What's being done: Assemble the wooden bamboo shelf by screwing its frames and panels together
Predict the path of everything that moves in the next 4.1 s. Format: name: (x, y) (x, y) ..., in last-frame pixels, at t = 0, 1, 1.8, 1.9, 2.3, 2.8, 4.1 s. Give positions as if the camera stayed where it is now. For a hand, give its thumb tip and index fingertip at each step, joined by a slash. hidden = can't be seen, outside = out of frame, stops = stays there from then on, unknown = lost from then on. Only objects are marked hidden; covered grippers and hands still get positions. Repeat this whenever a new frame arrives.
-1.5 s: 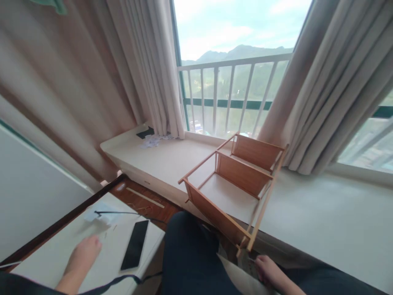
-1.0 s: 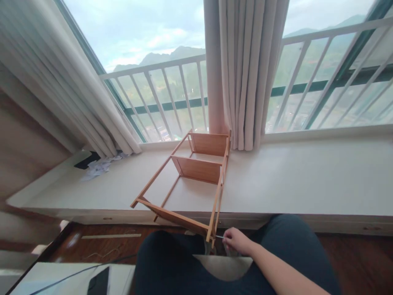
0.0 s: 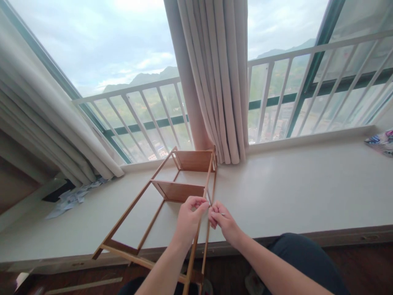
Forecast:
silver hex key: (210, 201) (219, 183) (213, 187) (213, 187) hidden hidden hidden
small metal screw: (207, 206) hidden hidden hidden hidden hidden (210, 188)
left hand: (207, 203)/(206, 203) (207, 189)/(202, 178) (206, 191)/(202, 180) (206, 191)/(202, 180) (206, 190)/(202, 180) (202, 187)/(204, 182) (209, 189)/(212, 183)
right hand: (211, 213)/(216, 214) (214, 182)/(214, 187) (210, 186)/(210, 189) (210, 186)/(210, 189) (210, 188)/(210, 191) (210, 189)/(210, 192) (214, 189)/(212, 192)

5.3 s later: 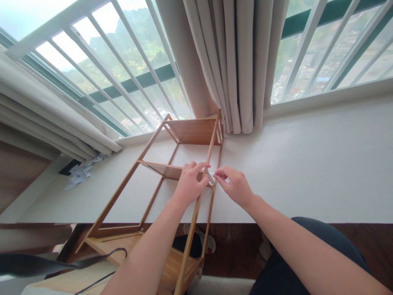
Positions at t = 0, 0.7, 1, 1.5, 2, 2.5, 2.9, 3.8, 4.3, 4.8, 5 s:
silver hex key: (225, 178) (224, 178) (223, 177) (221, 178) (218, 174) stops
right hand: (216, 176)/(216, 177) (216, 175)/(216, 178) (215, 174)/(215, 176) (214, 176)/(214, 176) (223, 183)/(221, 176) (221, 181)/(222, 178) (221, 179)/(221, 178) (220, 172)/(223, 169) (221, 175)/(222, 172) (219, 173)/(225, 180) (219, 172)/(226, 182)

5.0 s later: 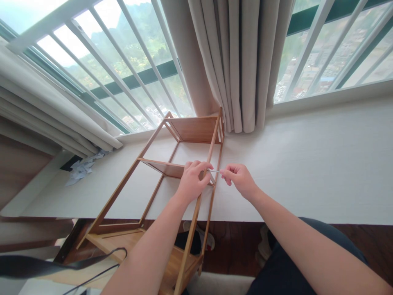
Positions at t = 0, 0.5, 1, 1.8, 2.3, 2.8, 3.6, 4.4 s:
right hand: (220, 170)/(227, 180) (229, 171)/(224, 169) (225, 178)/(224, 176) (223, 179)/(220, 178) (221, 175)/(220, 176) (221, 169)/(221, 175) (225, 174)/(225, 170) (222, 173)/(225, 177)

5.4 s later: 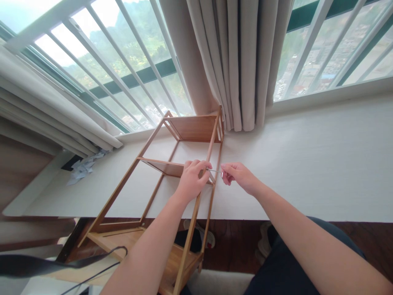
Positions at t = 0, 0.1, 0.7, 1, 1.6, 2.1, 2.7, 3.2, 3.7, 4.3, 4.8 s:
right hand: (220, 167)/(224, 178) (224, 169)/(225, 174) (223, 175)/(221, 175) (221, 176)/(220, 176) (220, 169)/(222, 175) (222, 168)/(222, 169) (221, 174)/(224, 176) (219, 172)/(224, 179) (219, 169)/(222, 178) (224, 178)/(218, 170) (221, 178)/(218, 175)

